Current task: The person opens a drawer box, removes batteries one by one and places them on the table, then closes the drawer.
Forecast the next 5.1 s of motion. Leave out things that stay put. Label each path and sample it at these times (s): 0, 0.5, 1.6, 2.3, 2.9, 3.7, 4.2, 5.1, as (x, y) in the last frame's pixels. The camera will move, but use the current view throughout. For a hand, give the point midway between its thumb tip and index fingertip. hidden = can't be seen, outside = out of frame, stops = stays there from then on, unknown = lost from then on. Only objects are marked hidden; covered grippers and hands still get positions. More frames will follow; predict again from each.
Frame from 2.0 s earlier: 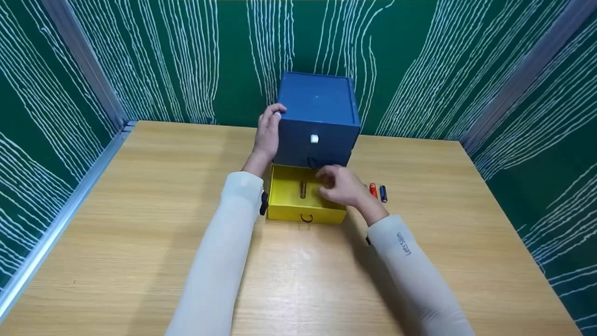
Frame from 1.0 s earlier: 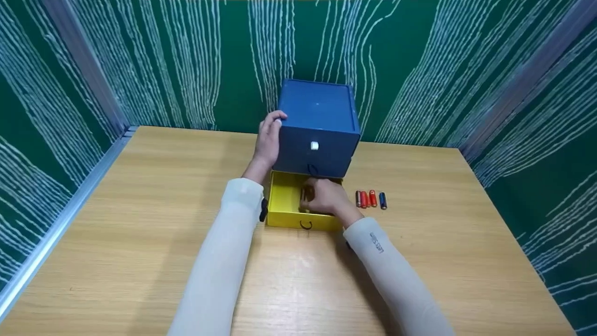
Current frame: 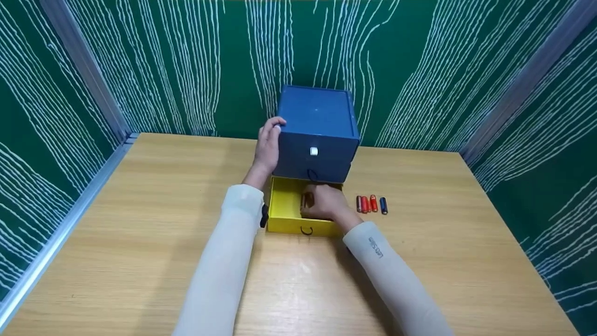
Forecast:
dark brown battery: (303, 202) (303, 201) (328, 196) (341, 194) (347, 198) (353, 203) stops
right hand: (315, 202) (314, 202) (338, 198) (351, 196) (358, 199) (363, 204) stops

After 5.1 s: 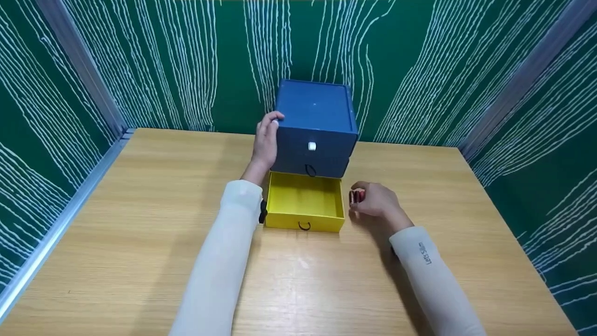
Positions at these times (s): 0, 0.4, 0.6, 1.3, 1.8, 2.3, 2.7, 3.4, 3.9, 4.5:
right hand: (363, 197) (363, 195) (361, 195) (350, 202) (327, 219) (317, 227) stops

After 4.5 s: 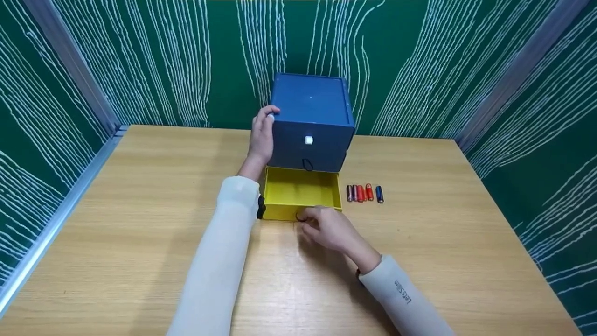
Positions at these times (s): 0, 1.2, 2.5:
yellow drawer: (301, 196) (299, 183) (297, 175)
right hand: (312, 221) (310, 200) (312, 184)

